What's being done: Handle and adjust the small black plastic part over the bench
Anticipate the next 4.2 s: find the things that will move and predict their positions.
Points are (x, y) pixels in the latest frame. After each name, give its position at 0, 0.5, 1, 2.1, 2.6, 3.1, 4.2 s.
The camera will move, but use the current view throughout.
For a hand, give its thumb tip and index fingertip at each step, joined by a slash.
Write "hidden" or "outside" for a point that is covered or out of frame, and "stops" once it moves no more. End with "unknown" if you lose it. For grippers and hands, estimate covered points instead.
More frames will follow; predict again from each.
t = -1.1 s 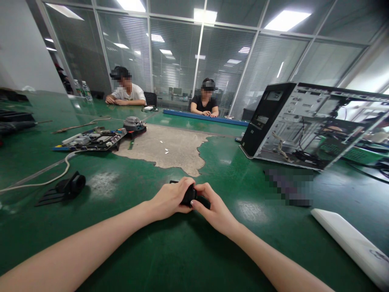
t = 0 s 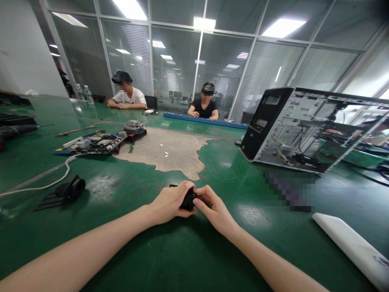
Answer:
left hand: (192, 212)/(195, 188) (192, 209)/(193, 187) (192, 210)/(194, 188) (192, 208)/(193, 187) (194, 213)/(192, 187) (195, 225)/(200, 189) (196, 210)/(200, 187)
right hand: (195, 201)/(195, 196) (195, 201)/(195, 196) (194, 202)/(194, 195) (198, 202)/(197, 191) (190, 199)/(192, 194) (194, 193)/(196, 196) (196, 191)/(198, 193)

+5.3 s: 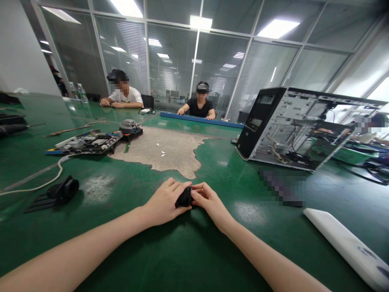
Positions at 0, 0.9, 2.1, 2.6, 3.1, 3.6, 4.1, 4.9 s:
left hand: (190, 207)/(193, 185) (188, 208)/(185, 183) (188, 205)/(183, 184) (188, 205)/(182, 181) (188, 205)/(182, 183) (187, 206)/(182, 182) (187, 206)/(183, 184) (187, 206)/(184, 189)
right hand: (192, 191)/(192, 191) (191, 198)/(193, 189) (190, 200)/(193, 190) (191, 198)/(192, 189) stops

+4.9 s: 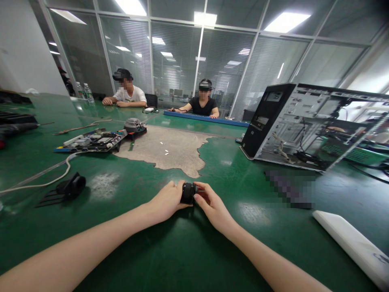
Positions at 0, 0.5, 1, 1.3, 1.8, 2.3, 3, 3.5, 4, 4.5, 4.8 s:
small black ring nut: (195, 191) (195, 188) (196, 188) (196, 190) (196, 189) (197, 189) (197, 188) (197, 189) (198, 188) (197, 188) (201, 185)
left hand: (191, 205)/(188, 187) (183, 199)/(187, 181) (182, 199)/(187, 182) (182, 199)/(186, 183) (183, 199)/(186, 184) (184, 199)/(187, 184) (181, 200)/(186, 184) (181, 200)/(186, 183) (182, 200)/(186, 183) (183, 199)/(186, 183) (185, 197)/(185, 184)
right hand: (195, 196)/(194, 185) (195, 196)/(195, 184) (195, 195)/(196, 184) (196, 195)/(197, 188) (197, 194)/(197, 187) (197, 193)/(196, 186) (197, 194)/(195, 184) (197, 194)/(195, 183) (197, 195)/(195, 182) (199, 193)/(199, 183) (201, 188)/(204, 182)

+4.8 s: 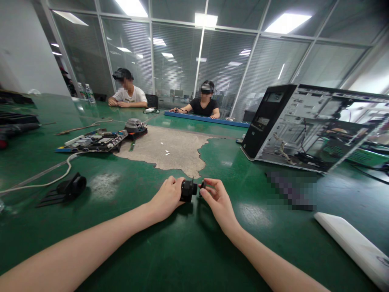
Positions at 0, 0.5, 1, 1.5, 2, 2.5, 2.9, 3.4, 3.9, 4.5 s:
right hand: (202, 189)/(204, 182) (196, 192)/(196, 186) (196, 194)/(197, 188) (195, 194)/(197, 187) (195, 193)/(197, 186) (196, 192)/(198, 187) (195, 197)/(198, 190) (194, 198)/(196, 187) (195, 197)/(196, 186) (197, 195)/(196, 187)

